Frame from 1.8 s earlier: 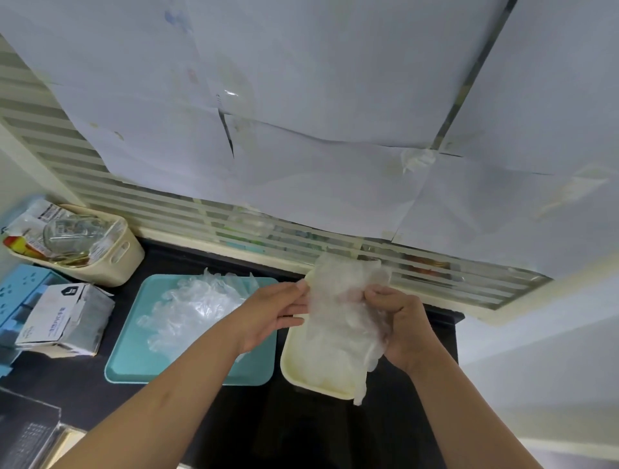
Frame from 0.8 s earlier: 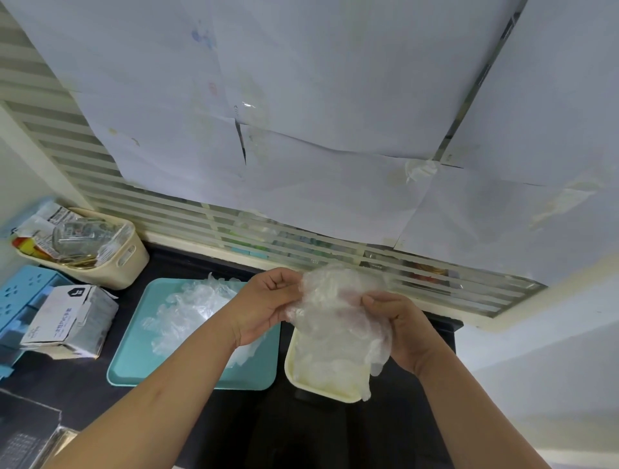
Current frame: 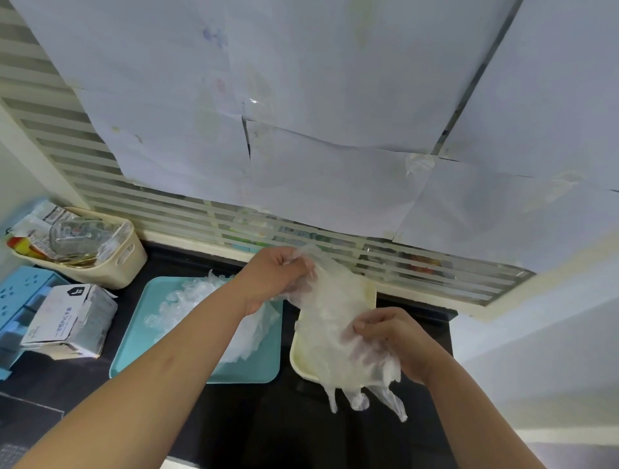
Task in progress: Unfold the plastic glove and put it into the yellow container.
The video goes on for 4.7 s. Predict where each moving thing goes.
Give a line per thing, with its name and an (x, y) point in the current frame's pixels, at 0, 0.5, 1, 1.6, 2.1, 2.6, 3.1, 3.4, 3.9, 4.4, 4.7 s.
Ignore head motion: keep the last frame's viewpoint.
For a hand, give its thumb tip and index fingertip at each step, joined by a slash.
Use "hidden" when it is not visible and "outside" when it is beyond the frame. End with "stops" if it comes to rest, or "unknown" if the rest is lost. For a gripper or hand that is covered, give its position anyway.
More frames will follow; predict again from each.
clear plastic glove: (340, 329) (352, 350) (353, 347) (349, 332) (339, 329) (351, 325) (351, 325) hidden hidden hidden hidden
clear plastic glove: hidden hidden hidden hidden hidden hidden hidden (213, 307) (216, 278) (258, 287) (262, 304)
left hand: (310, 262)/(313, 271) (343, 299)/(343, 302) (339, 286)/(353, 290) (361, 350)/(355, 294) (338, 351)/(347, 306) (286, 315)/(291, 313) (207, 352)/(216, 343) (210, 304)/(210, 293) (200, 278)/(216, 286) (219, 292)/(225, 298) (236, 319)/(241, 310)
right hand: (357, 330)/(348, 337) (371, 349)/(356, 354) (369, 315)/(362, 324) (354, 300)/(348, 304) (377, 312)/(369, 301) (308, 306)/(299, 296) (244, 341)/(245, 333) (234, 320)/(250, 309) (208, 278)/(241, 258) (275, 275)/(274, 289) (267, 285)/(272, 303)

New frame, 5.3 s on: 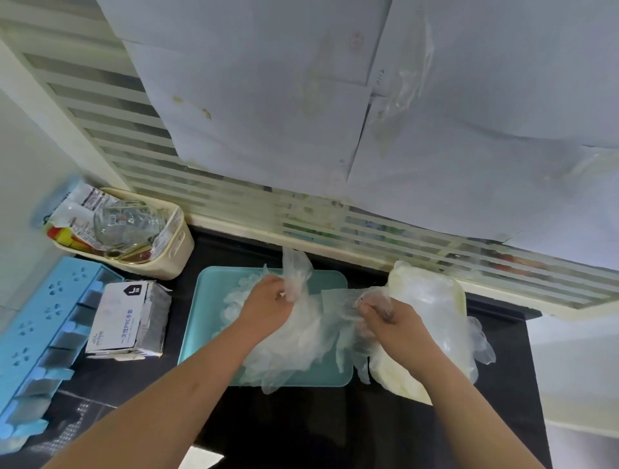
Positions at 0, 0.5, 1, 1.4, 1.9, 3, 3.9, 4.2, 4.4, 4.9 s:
clear plastic glove: (350, 319) (351, 311) (432, 353) (488, 384) (442, 332) (431, 337) (431, 337) hidden hidden hidden
clear plastic glove: hidden hidden hidden hidden hidden hidden (300, 296) (311, 317) (327, 320) (344, 333)
left hand: (293, 291)/(295, 301) (336, 286)/(349, 279) (404, 291)/(407, 292) (444, 310)/(444, 306) (395, 283)/(386, 276) (405, 323)/(406, 315) (295, 304)/(293, 278) (299, 301)/(300, 274) (270, 297)/(271, 286) (292, 334)/(291, 333)
right hand: (364, 303)/(354, 311) (390, 305)/(372, 300) (451, 329)/(445, 335) (526, 388)/(502, 391) (456, 297)/(446, 303) (441, 308)/(429, 298) (314, 309)/(335, 284) (316, 300)/(310, 301) (343, 294)/(340, 299) (343, 312)/(342, 307)

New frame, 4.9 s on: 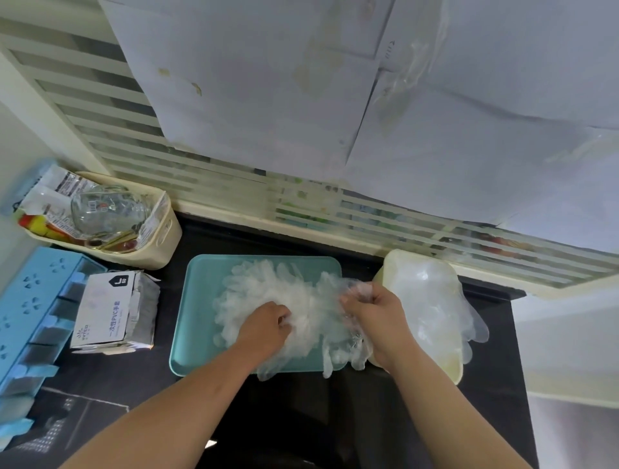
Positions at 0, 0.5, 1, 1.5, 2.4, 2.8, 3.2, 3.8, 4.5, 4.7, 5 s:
clear plastic glove: (343, 319) (308, 296) (322, 314) (335, 327) (457, 354) (480, 369) (447, 319) (428, 309) stops
left hand: (289, 321)/(287, 321) (276, 264)/(287, 268) (293, 290)/(297, 290) (321, 259)/(334, 266) (392, 253)/(390, 251) (443, 294)/(437, 291) (404, 266)/(398, 255) (432, 335)/(435, 283) (386, 314)/(395, 310) (348, 327)/(351, 319) (308, 364)/(303, 333)
right hand: (342, 298)/(341, 294) (327, 283)/(326, 287) (340, 270)/(336, 269) (352, 286)/(351, 292) (471, 360)/(464, 362) (519, 356)/(499, 355) (471, 279)/(461, 281) (472, 283)/(464, 272) (390, 323)/(386, 309) (403, 314)/(405, 305) (362, 309)/(369, 330)

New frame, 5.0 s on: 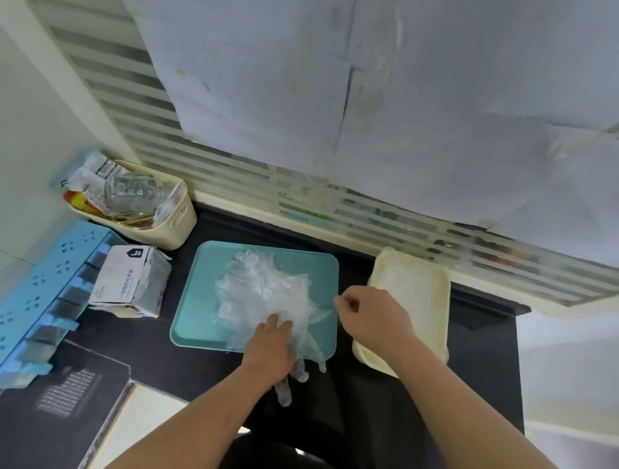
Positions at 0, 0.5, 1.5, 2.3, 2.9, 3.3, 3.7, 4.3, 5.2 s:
clear plastic glove: hidden (271, 295) (295, 268) (313, 306) (321, 320) (294, 328) (316, 307) (405, 349) (410, 314)
left hand: (293, 349)/(292, 321) (264, 294)/(267, 293) (276, 247)/(276, 243) (281, 302)/(282, 289) (270, 267)/(276, 268) (285, 273)/(302, 276) (301, 258)/(306, 262) (396, 289)/(411, 291) (422, 327)/(419, 279)
right hand: (340, 295)/(344, 315) (306, 307)/(311, 300) (318, 271)/(307, 275) (321, 286)/(319, 290) (311, 280)/(306, 292) (300, 280)/(294, 284) (324, 284)/(324, 292) (409, 326)/(396, 338) (432, 282)/(429, 275)

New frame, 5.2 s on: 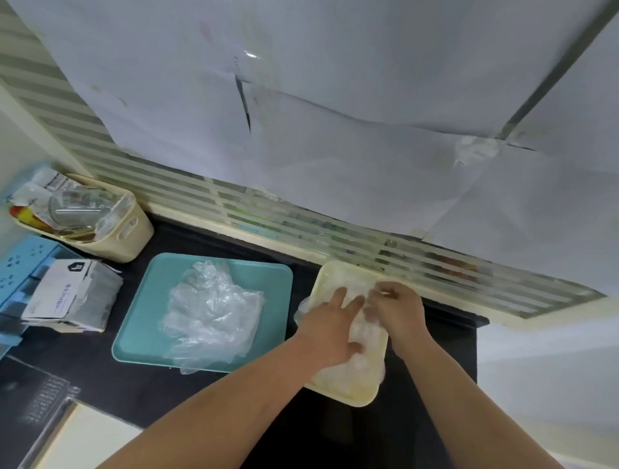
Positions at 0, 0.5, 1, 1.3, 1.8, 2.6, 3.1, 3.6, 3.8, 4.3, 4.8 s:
clear plastic glove: hidden hidden hidden (221, 304) (234, 303) (207, 308) (223, 312) (328, 353) (330, 358) (354, 346) (354, 336)
left hand: (363, 343)/(363, 292) (346, 325)/(355, 309) (220, 328)/(228, 315) (217, 299)/(219, 302) (216, 293)/(224, 295) (189, 279)/(201, 277) (174, 244)/(220, 275) (260, 241)/(269, 247) (319, 310)/(334, 315) (351, 289)/(351, 277) (350, 350)/(358, 297)
right hand: (374, 295)/(373, 288) (362, 294)/(357, 282) (248, 311)/(242, 308) (254, 316)/(255, 303) (228, 290)/(235, 287) (218, 289)/(218, 288) (246, 297)/(240, 303) (334, 320)/(332, 328) (332, 360)/(324, 365) (375, 307)/(363, 313) (364, 301)/(359, 301)

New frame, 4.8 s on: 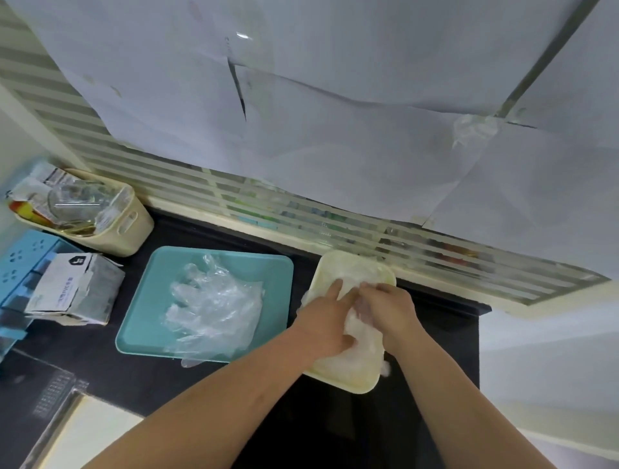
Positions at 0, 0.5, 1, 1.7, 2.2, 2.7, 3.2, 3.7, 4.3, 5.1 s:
clear plastic glove: (353, 324) (338, 327) (338, 327) hidden hidden hidden hidden hidden hidden hidden
clear plastic glove: hidden hidden (226, 313) (240, 317) (241, 335) (258, 325) (301, 338) (358, 353) (350, 320) (340, 319)
left hand: (350, 337)/(357, 285) (324, 309)/(336, 302) (219, 318)/(222, 322) (221, 336)/(228, 319) (214, 281)/(216, 285) (210, 250)/(251, 275) (265, 262)/(278, 265) (341, 285)/(346, 285) (352, 328)/(355, 279) (227, 336)/(225, 325)
right hand: (363, 289)/(358, 289) (343, 281)/(335, 271) (253, 314)/(247, 311) (255, 297)/(250, 293) (240, 303)/(239, 305) (279, 292)/(274, 295) (302, 337)/(295, 343) (374, 309)/(362, 312) (369, 282)/(370, 279) (253, 299)/(246, 294)

